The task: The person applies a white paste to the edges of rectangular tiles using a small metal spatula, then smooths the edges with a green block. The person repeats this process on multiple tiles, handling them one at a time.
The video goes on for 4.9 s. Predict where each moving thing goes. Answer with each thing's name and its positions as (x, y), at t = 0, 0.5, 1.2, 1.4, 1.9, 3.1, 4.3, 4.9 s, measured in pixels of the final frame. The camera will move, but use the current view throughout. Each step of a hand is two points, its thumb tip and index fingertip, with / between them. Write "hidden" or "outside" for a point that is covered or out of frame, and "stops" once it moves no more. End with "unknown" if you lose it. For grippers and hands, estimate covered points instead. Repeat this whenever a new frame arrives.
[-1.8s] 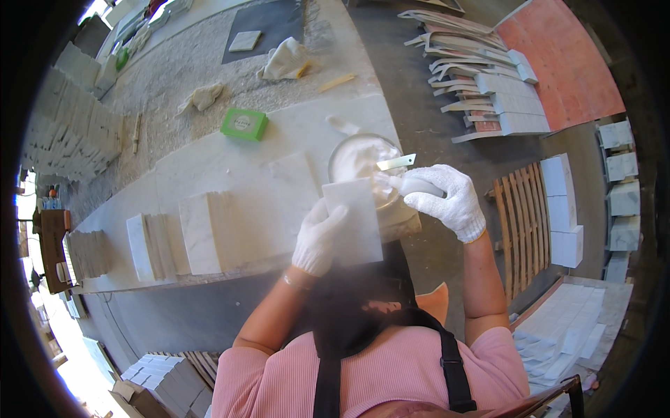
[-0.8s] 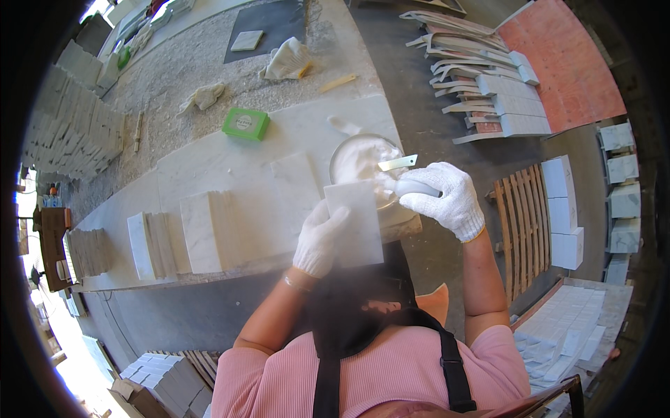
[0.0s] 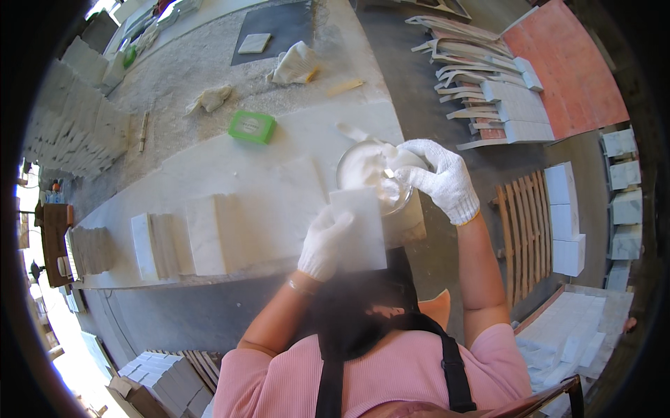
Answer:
white rectangular marble tile: (359, 230) (348, 228) (345, 201) (340, 221) (351, 225) (340, 202) (353, 246) (373, 226)
small metal spatula blade: (392, 172) (399, 173) (406, 173) (406, 173) (401, 176) (401, 181) (408, 208) (447, 187)
small white glue bottle: (408, 161) (324, 132) stops
left hand: (348, 214)/(353, 204) (339, 214)/(342, 203) (348, 196)/(343, 179) (336, 206)/(339, 193) (340, 210)/(345, 199) (349, 197)/(342, 171) (368, 236)/(370, 217) (384, 220)/(395, 199)
right hand: (397, 175)/(399, 153) (326, 134)/(322, 127) (400, 169)/(404, 162) (401, 172)/(398, 164) (408, 178)/(403, 168) (409, 192)/(402, 178) (407, 201)/(404, 200) (435, 184)/(429, 184)

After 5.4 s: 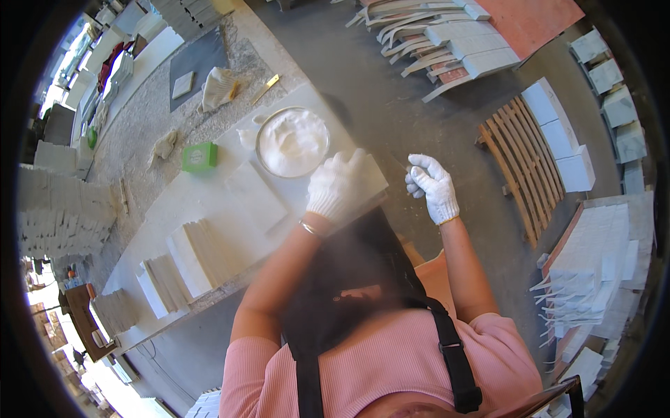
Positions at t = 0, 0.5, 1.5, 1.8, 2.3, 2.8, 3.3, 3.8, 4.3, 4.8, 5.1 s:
white rectangular marble tile: (354, 186) (353, 189) (352, 189) (352, 189) (349, 187) (336, 196) (346, 202) (346, 203) (347, 204) (347, 199) (345, 198)
small metal spatula blade: (401, 164) (381, 175) (377, 175) (373, 179) (383, 178) (404, 181) (351, 189) (354, 191) (360, 186) (367, 180) (362, 175)
left hand: (373, 189)/(360, 157) (359, 212)/(348, 175) (357, 211)/(347, 174) (357, 211)/(348, 175) (363, 207)/(352, 172) (332, 197)/(332, 191) (332, 194)/(335, 187) stops
right hand: (414, 168)/(410, 161) (395, 183)/(390, 170) (394, 186)/(388, 174) (390, 186)/(386, 175) (397, 192)/(392, 178) (408, 178)/(404, 169) (372, 183)/(357, 179) (376, 186)/(359, 182) (381, 188)/(369, 176) (388, 188)/(381, 175) (379, 189)/(374, 173)

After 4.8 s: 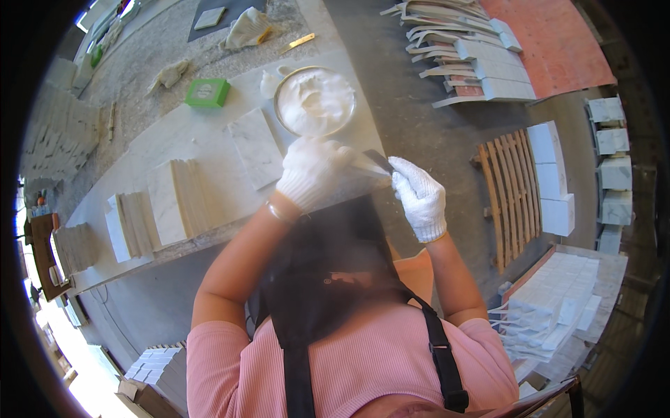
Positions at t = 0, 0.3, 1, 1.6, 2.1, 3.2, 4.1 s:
small metal spatula blade: (379, 161) (376, 155) (377, 157) (384, 156) (386, 156) (403, 174) (379, 184)
left hand: (342, 165)/(346, 159) (342, 165)/(346, 158) (343, 166)/(347, 159) (341, 165)/(347, 159) (339, 162)/(345, 156) (367, 173)/(378, 158) (356, 176)/(363, 148)
right hand: (397, 175)/(394, 160) (389, 173)/(389, 156) (391, 175)/(391, 159) (391, 174)/(393, 158) (395, 179)/(397, 161) (405, 185)/(400, 182) (395, 188)/(387, 177)

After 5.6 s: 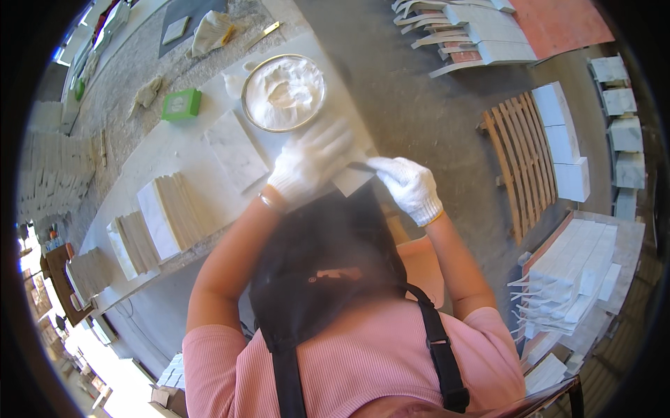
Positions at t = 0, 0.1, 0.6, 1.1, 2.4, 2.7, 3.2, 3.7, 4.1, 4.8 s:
small metal spatula blade: (362, 166) (362, 166) (361, 163) (405, 164) (385, 171) (401, 161) (392, 170) (400, 166) (404, 172) (427, 176)
left hand: (343, 163)/(348, 133) (342, 162)/(348, 134) (342, 161)/(347, 138) (341, 160)/(346, 130) (339, 161)/(346, 132) (340, 163)/(346, 129) (342, 168)/(343, 129) (354, 197)/(363, 151) (393, 189)/(386, 153) (373, 208)/(379, 174)
right hand: (383, 172)/(375, 161) (381, 177)/(373, 166) (386, 164)/(380, 157) (415, 178)/(415, 170) (400, 176)/(395, 173) (411, 176)/(412, 169) (407, 176)/(406, 173) (416, 171)/(415, 163) (419, 187)/(419, 174) (435, 197)/(443, 179)

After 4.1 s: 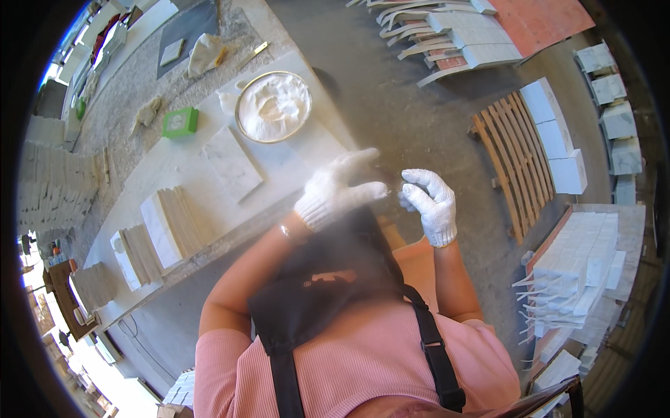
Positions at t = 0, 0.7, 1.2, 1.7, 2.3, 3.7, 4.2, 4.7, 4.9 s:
white rectangular marble tile: (327, 159) (327, 159) (327, 159) (327, 159) (326, 165) (314, 238) (314, 242) (297, 242) (294, 246)
small metal spatula blade: (390, 175) (412, 176) (381, 219) (399, 217) (388, 167) (293, 186) (304, 197) (343, 150) (312, 114)
left hand: (379, 190)/(371, 158) (362, 210)/(366, 177) (382, 240)/(392, 214) (366, 231)/(361, 235) (336, 195)/(343, 155) (296, 179)/(312, 186) (310, 188)/(327, 195) (288, 201)/(297, 197) (296, 219)/(302, 209)
right hand: (406, 188)/(405, 176) (422, 196)/(428, 178) (405, 218)/(402, 216) (422, 210)/(421, 207) (391, 178)/(389, 179) (317, 193)/(305, 178) (326, 205)/(318, 193) (363, 162)/(360, 143) (326, 117)/(321, 99)

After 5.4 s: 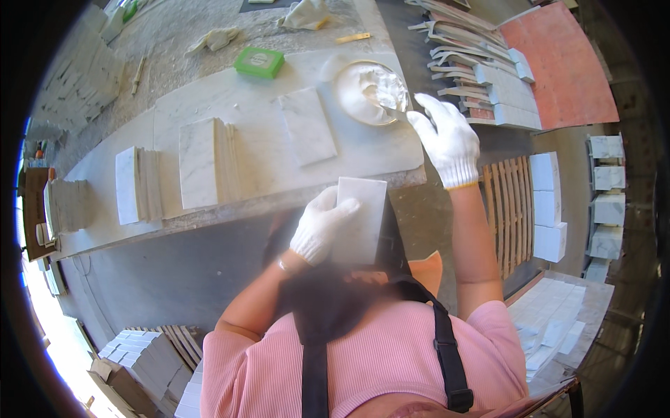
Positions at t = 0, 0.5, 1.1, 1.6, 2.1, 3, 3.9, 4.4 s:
white rectangular marble tile: (358, 220) (359, 213) (313, 199) (293, 224) (329, 208) (377, 158) (415, 157) (415, 154)
small metal spatula blade: (396, 112) (378, 178) (389, 144) (398, 112) (398, 112) (398, 112) hidden hidden
green sanding block: (259, 63) (259, 63) (259, 63) (259, 63) (250, 75) (467, 172) (436, 170) (434, 168)
left hand: (354, 205)/(355, 194) (364, 206)/(362, 189) (312, 191)/(309, 177) (297, 214)/(294, 200) (339, 202)/(334, 182) (378, 153)/(384, 151) (420, 175)/(424, 145) (401, 177)/(413, 145)
right hand: (413, 114)/(419, 100) (390, 183)/(391, 161) (349, 89)/(350, 70) (255, 81)/(252, 53) (253, 90)/(245, 60) (475, 177)/(470, 156) (446, 174)/(442, 157) (440, 171)/(438, 152)

